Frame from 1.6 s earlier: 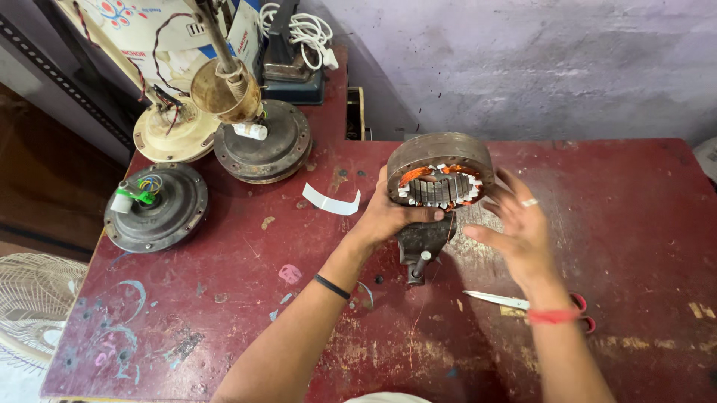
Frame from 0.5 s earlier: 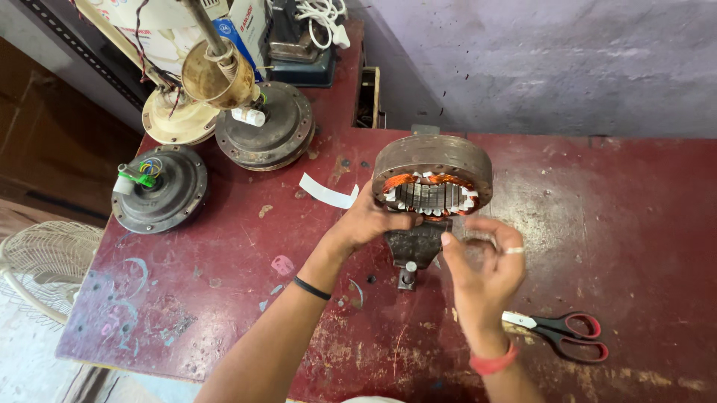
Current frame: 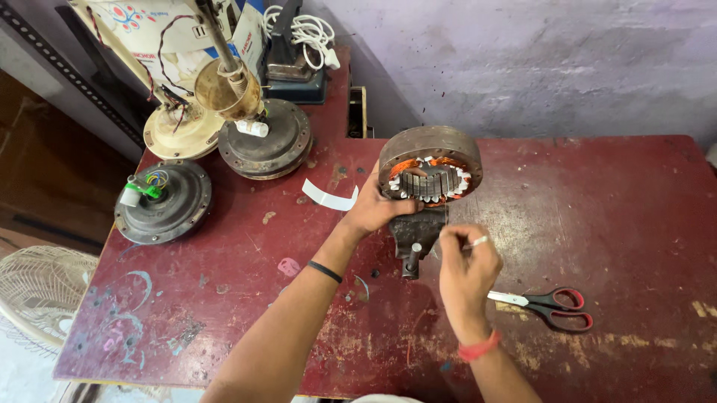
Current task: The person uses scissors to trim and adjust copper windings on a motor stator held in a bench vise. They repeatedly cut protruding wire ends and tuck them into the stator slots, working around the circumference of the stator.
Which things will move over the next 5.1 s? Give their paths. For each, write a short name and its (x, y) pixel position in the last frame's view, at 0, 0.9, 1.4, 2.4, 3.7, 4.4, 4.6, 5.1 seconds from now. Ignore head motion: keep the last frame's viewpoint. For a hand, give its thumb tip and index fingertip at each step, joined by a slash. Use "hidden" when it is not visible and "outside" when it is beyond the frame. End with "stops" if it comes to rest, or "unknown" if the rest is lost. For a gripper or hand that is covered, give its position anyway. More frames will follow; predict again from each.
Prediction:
thin copper wire strand: (445, 226) (444, 250) (442, 210) (438, 218) hidden (449, 209) (443, 215) (436, 272)
left hand: (420, 208)/(420, 173) (419, 211)/(422, 178) (419, 211)/(415, 163) (415, 217)/(415, 155) (420, 213)/(422, 167) (418, 211)/(417, 158) (416, 207)/(417, 164) (418, 209)/(418, 174)
right hand: (446, 232)/(443, 233) (443, 266)/(454, 252) (442, 213)/(446, 213) (456, 209)/(501, 169) (447, 212)/(455, 153) (443, 215)/(462, 199) (445, 226)/(451, 222) (430, 322)/(425, 324)

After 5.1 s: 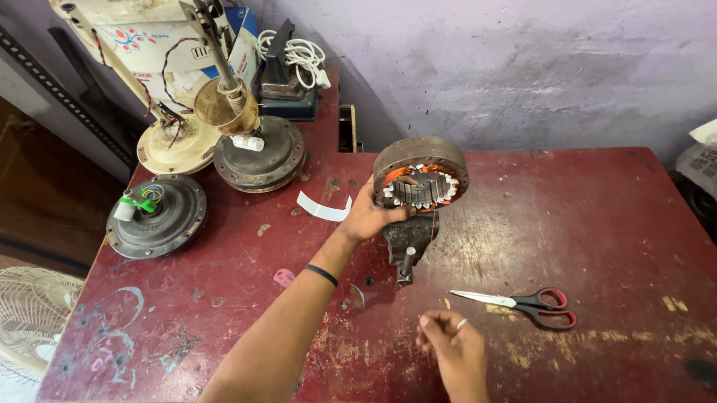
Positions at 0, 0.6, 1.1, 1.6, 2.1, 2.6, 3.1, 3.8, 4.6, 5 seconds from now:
thin copper wire strand: (429, 274) (437, 273) (436, 283) (439, 301) (442, 269) (420, 202) (414, 194) (425, 196) (430, 205) (433, 204)
left hand: (411, 213)/(409, 181) (415, 212)/(409, 172) (412, 211)/(410, 174) (400, 246)/(420, 221) (431, 261)/(431, 249) (411, 220)/(402, 215) (356, 144)/(393, 157) (364, 173)/(395, 173) (414, 214)/(414, 175) (413, 218)/(409, 162)
right hand: (425, 323)/(421, 324) (442, 324)/(436, 331) (439, 336)/(436, 342) (443, 337)/(440, 348) (472, 304)/(473, 299) (439, 189)/(445, 185) (426, 186)/(431, 184) (421, 203)/(434, 193) (432, 212)/(438, 205) (433, 210)/(437, 201)

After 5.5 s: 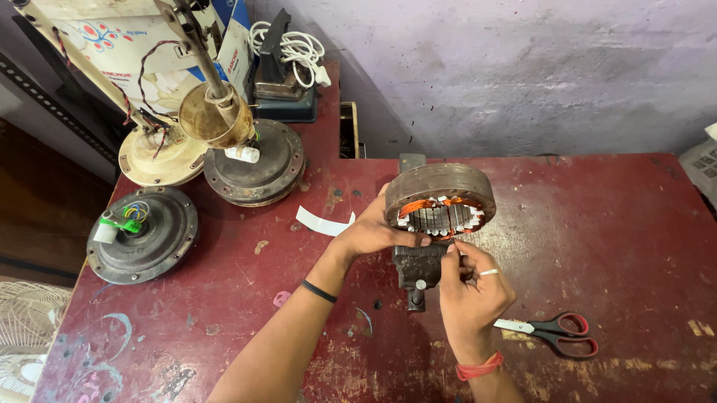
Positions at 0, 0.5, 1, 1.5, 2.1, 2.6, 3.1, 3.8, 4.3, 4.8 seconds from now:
thin copper wire strand: (453, 241) hidden hidden hidden (453, 242) (442, 267) (446, 266) (441, 276) (435, 275) (439, 287)
left hand: (424, 246)/(422, 183) (425, 243)/(422, 180) (426, 243)/(425, 189) (427, 246)/(426, 195) (428, 248)/(415, 184) (436, 285)/(440, 266) (440, 279)/(440, 255) (430, 294)/(430, 267) (429, 284)/(433, 260) (438, 293)/(445, 263)
right hand: (451, 248)/(456, 240) (503, 211)/(499, 207) (455, 187)/(456, 194) (490, 157)/(490, 160) (453, 250)/(460, 240) (441, 295)/(447, 280) (452, 281)/(447, 266) (450, 285)/(448, 275) (449, 278)/(439, 278) (449, 290)/(441, 282)

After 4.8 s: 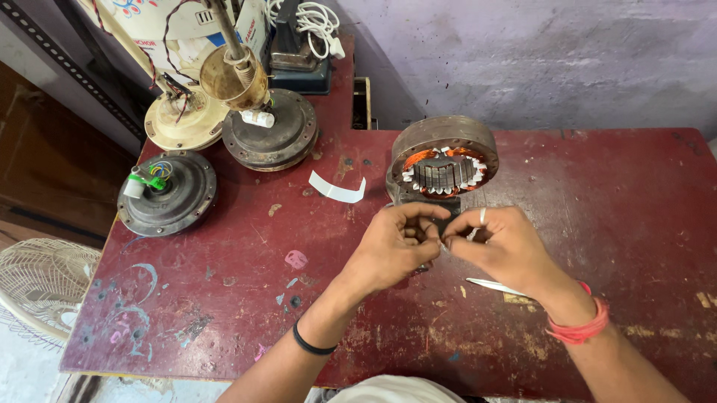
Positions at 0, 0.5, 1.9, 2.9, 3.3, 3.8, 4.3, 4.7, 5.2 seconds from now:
thin copper wire strand: (441, 241) (443, 233) (439, 251) (461, 244) (463, 247) (455, 250) (459, 243) stops
left hand: (440, 245)/(448, 218) (434, 241)/(443, 221) (437, 263)/(433, 183) (452, 243)/(453, 234) (452, 241)/(451, 239) (449, 242)/(447, 242) (450, 248)/(451, 241) (455, 241)/(443, 214) (454, 250)/(455, 255)
right hand: (451, 243)/(444, 237) (453, 239)/(446, 231) (449, 260)/(441, 253) (480, 271)/(469, 267) (482, 265)/(473, 264) (461, 266)/(457, 254) (470, 255)/(466, 245) (468, 245)/(464, 247) (482, 239)/(477, 240)

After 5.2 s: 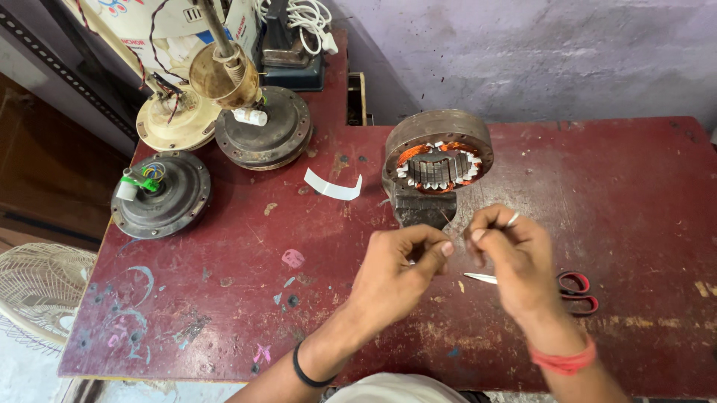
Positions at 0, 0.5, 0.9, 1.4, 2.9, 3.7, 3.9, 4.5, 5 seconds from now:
thin copper wire strand: (457, 240) (451, 241) (453, 244) (450, 252) (450, 240) (455, 247) (461, 237) (442, 255) (454, 240)
left hand: (450, 247)/(452, 251) (443, 251)/(445, 249) (445, 260)/(445, 255) (433, 268)/(434, 268) (439, 225)/(438, 230) (450, 247)/(446, 233) (447, 247)/(438, 234) (445, 236)/(430, 229) (448, 242)/(445, 215)
right hand: (479, 234)/(474, 236) (462, 243)/(455, 242) (463, 246)/(459, 248) (475, 259)/(469, 243) (464, 256)/(470, 247) (460, 255)/(467, 248) (479, 232)/(486, 231) (436, 277)/(443, 267) (458, 247)/(461, 239)

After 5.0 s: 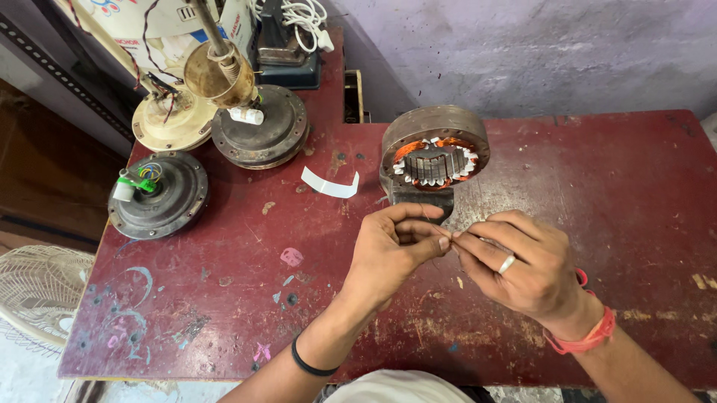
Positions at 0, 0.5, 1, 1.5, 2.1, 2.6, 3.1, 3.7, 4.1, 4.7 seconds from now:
thin copper wire strand: (451, 238) (450, 237) (456, 243) (459, 249) (457, 254) (452, 253) (454, 247) (454, 248) (445, 238) (437, 218)
left hand: (446, 240)/(442, 213) (445, 239)/(436, 226) (451, 246)/(441, 238) (450, 250)/(438, 245) (445, 259)/(442, 249) (444, 252)/(436, 244) (442, 249)/(435, 243) (448, 251)/(452, 252) (437, 234)/(444, 232) (423, 216)/(432, 217)
right hand: (455, 246)/(459, 237) (455, 248)/(461, 241) (466, 251)/(466, 254) (470, 263)/(473, 249) (466, 255)/(461, 265) (461, 264)/(465, 255) (473, 255)/(466, 251) (465, 253)/(465, 244) (570, 293)/(544, 264) (569, 317)/(562, 296)

